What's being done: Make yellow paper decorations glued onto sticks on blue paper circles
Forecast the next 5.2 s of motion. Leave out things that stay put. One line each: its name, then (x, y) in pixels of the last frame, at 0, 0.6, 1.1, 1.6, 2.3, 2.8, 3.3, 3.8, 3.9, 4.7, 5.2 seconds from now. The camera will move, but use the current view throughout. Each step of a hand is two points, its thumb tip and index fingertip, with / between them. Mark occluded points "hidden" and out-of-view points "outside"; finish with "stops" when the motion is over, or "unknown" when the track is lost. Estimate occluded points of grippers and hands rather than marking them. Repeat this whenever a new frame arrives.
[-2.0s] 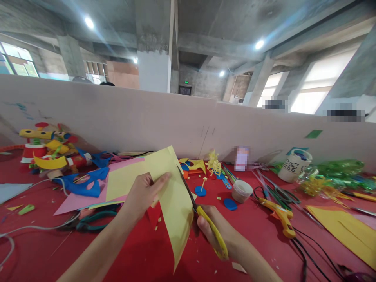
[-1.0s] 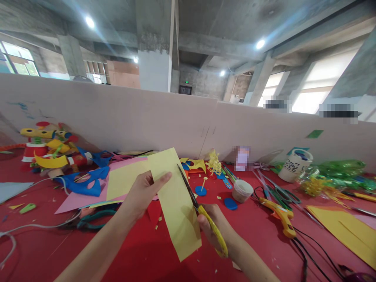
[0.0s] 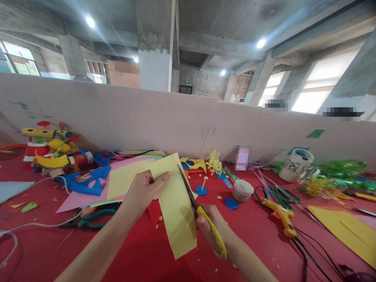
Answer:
pale yellow paper sheet: (176, 205) (173, 208) (176, 214) (176, 215) (181, 221) (124, 209) (88, 194) stops
yellow-handled scissors: (203, 215) (200, 218) (203, 216) (202, 215) (204, 216) (204, 218) (255, 217) (240, 215) (242, 215) stops
thin yellow paper strip: hidden hidden hidden hidden hidden (165, 262) (165, 262) (183, 255) (187, 256) (247, 222) (215, 241)
left hand: (172, 175)/(175, 178) (169, 174)/(170, 179) (173, 178)/(173, 186) (174, 176)/(172, 186) (181, 182)/(183, 187) (118, 162)/(124, 157) (154, 208)/(168, 211) (160, 217)/(165, 224) (165, 216)/(169, 222) (206, 183)/(206, 181) (197, 184)/(196, 184)
right hand: (200, 219)/(200, 229) (196, 224)/(200, 230) (199, 222)/(201, 229) (197, 221)/(200, 230) (201, 219)/(199, 227) (195, 227)/(209, 232) (251, 213)/(257, 218) (242, 212)/(244, 212) (241, 209)/(242, 207) (240, 180)/(231, 186) (272, 197)/(280, 202)

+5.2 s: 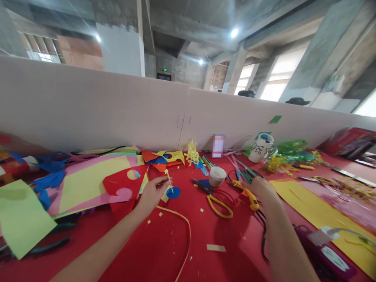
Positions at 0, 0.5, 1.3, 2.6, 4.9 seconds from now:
stick on blue paper circle: (172, 190) (165, 207) (160, 203) (160, 204) (158, 196)
yellow hot glue gun: (248, 194) (253, 178) (186, 183) (185, 182) hidden
left hand: (171, 181)/(172, 180) (166, 192)/(167, 187) (161, 187)/(163, 184) (162, 187)/(164, 185) (158, 187)/(158, 184)
right hand: (241, 181)/(248, 184) (250, 184)/(254, 185) (183, 192)/(181, 186) (184, 190)/(183, 184) unknown

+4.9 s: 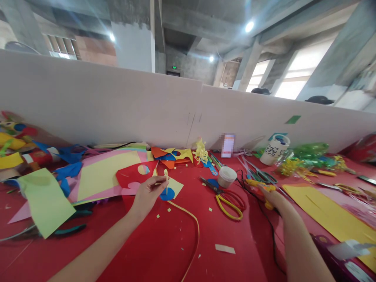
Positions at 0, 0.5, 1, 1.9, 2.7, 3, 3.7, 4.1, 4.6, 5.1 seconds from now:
thin yellow paper strip: (198, 231) (198, 237) (211, 234) (213, 229) (184, 189) (184, 189) (201, 217) (201, 218) (202, 217) (198, 213)
stick on blue paper circle: (167, 191) (164, 192) (173, 202) (173, 208) (173, 206) (174, 209) (175, 210) (175, 210) stops
left hand: (168, 182)/(167, 180) (166, 182)/(165, 179) (177, 188)/(176, 186) (179, 192)/(180, 183) (180, 193)/(180, 187) (182, 194)/(182, 191) stops

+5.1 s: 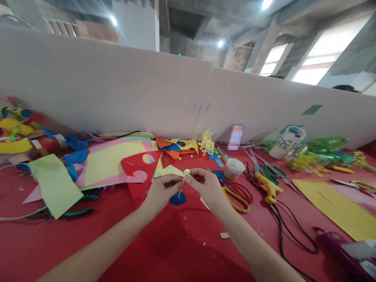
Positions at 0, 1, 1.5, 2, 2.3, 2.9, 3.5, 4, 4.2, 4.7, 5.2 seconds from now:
thin yellow paper strip: (204, 203) (208, 211) (159, 206) (194, 165) (190, 180) (198, 184) (176, 224) (198, 194) (201, 176) (175, 211) (174, 246)
stick on blue paper circle: (179, 196) (172, 186) (183, 202) (182, 202) (182, 201) (177, 194) (177, 197) (186, 212) (184, 208) (180, 203) (193, 264)
left hand: (187, 183)/(186, 182) (177, 176)/(178, 174) (195, 200)/(198, 201) (192, 193)/(196, 181) (190, 190)/(192, 177) (185, 181)/(185, 179) (188, 186)/(189, 182) (204, 215)/(210, 216) (198, 202)/(202, 199) (193, 191)/(193, 194) (220, 262)/(219, 261)
right hand: (184, 178)/(186, 175) (205, 192)/(195, 197) (195, 187)/(191, 189) (199, 181)/(203, 157) (198, 187)/(190, 175) (205, 191)/(200, 187) (186, 213)/(181, 220) (195, 189)/(196, 184) (195, 182)/(197, 169) (202, 181)/(190, 171) (184, 213)/(166, 208)

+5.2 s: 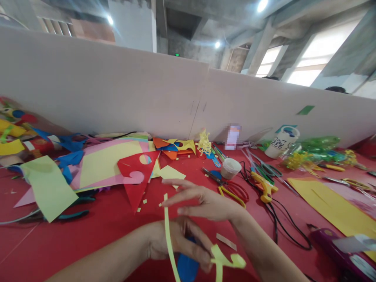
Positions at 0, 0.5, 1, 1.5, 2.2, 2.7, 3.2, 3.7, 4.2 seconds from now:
thin yellow paper strip: (170, 247) (184, 195) (185, 189) (178, 238) (184, 193) (182, 182) (186, 177) (186, 177) (191, 186)
stick on blue paper circle: (189, 265) (181, 217) (177, 206) (183, 236) (179, 213) (174, 201) (173, 199) (173, 195) (171, 194)
left hand: (215, 261)/(215, 260) (192, 201)/(192, 202) (186, 191)/(186, 190) (199, 224)/(200, 232) (188, 198)/(187, 200) (184, 185)/(185, 187) (182, 185)/(181, 178) (183, 183)/(181, 180) (179, 181)/(178, 178)
right hand: (180, 214)/(163, 209) (196, 183)/(190, 179) (193, 192)/(186, 169) (183, 200)/(167, 198) (196, 183)/(190, 182) (190, 181)/(190, 182) (186, 184)/(184, 185) (186, 183)/(187, 187) (191, 174)/(186, 174)

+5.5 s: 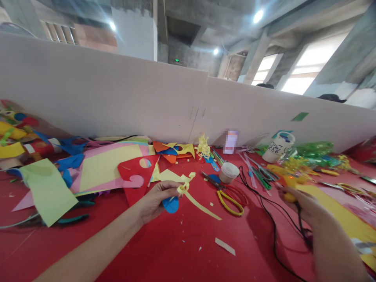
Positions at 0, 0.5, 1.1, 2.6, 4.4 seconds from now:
yellow hot glue gun: (288, 179) (238, 185) (222, 189) (221, 190) hidden
right hand: (280, 180)/(279, 186) (233, 200)/(241, 204) (221, 204)/(231, 211) (222, 204)/(222, 204) unknown

